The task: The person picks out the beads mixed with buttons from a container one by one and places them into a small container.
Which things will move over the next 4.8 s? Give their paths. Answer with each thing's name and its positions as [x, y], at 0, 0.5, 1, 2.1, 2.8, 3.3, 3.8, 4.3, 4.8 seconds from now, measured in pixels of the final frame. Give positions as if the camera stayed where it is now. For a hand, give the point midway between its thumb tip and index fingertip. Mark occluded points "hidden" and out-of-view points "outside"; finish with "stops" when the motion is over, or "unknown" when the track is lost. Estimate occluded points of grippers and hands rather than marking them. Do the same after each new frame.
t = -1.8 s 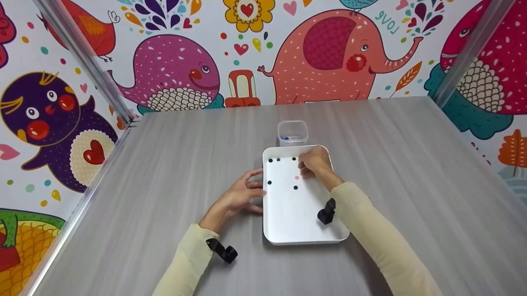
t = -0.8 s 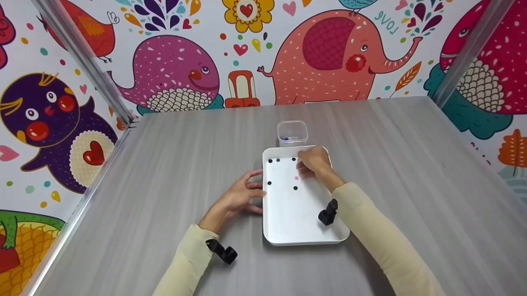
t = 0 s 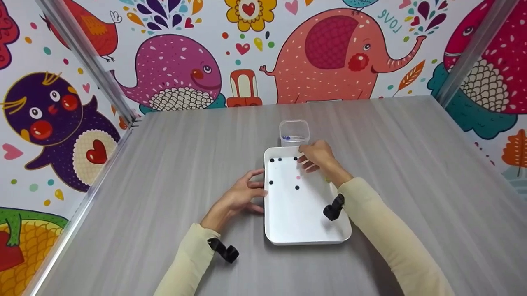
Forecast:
right hand: [301, 155] [300, 148] [299, 143] [298, 139] [298, 141] [300, 140] [305, 140] [311, 147] [322, 153]

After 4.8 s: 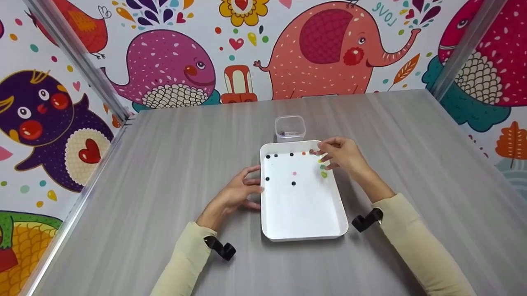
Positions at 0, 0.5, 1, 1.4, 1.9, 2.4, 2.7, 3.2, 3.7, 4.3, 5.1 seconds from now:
left hand: [262, 182] [262, 182] [263, 182] [262, 182] [263, 182] [262, 182] [262, 182] [260, 181] [261, 180] [273, 177] [292, 174]
right hand: [318, 148] [325, 155] [329, 162] [328, 166] stops

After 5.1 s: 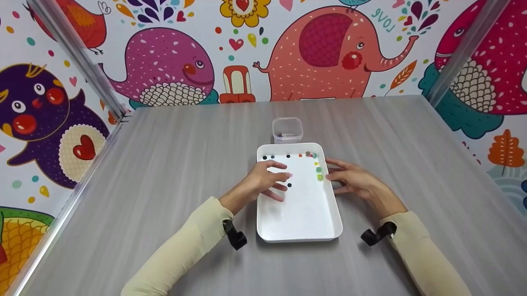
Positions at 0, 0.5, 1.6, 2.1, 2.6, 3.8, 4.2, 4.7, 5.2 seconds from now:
left hand: [289, 176] [295, 165] [303, 158] [304, 159] [307, 158] stops

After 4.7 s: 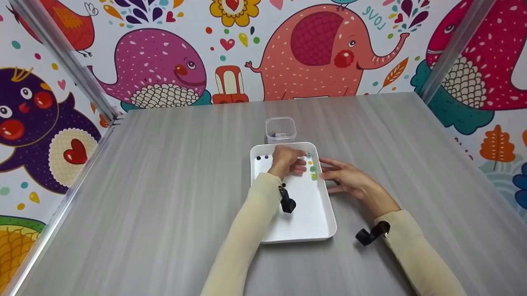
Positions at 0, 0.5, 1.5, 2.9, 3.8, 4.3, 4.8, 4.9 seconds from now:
left hand: [304, 160] [303, 160] [300, 160] [298, 159] [290, 153] [287, 149] [283, 145] [283, 144]

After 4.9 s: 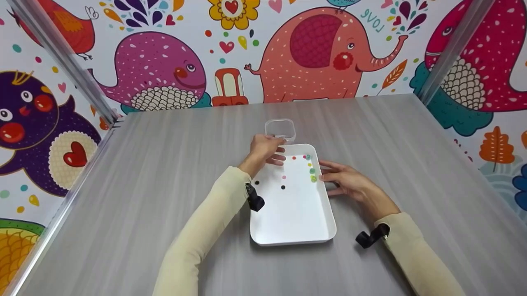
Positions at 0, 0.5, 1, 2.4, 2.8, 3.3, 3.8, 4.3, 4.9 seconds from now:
left hand: [283, 146] [280, 143] [277, 142] [276, 141] [275, 141] [275, 141] [281, 143] [289, 145] [293, 150]

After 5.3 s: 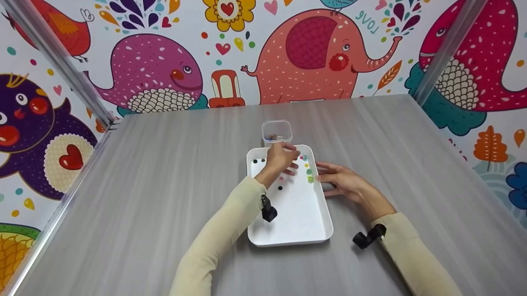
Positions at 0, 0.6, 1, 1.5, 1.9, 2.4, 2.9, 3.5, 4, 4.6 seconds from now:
left hand: [297, 155] [301, 159] [300, 161] [301, 160] [303, 161] [304, 162] stops

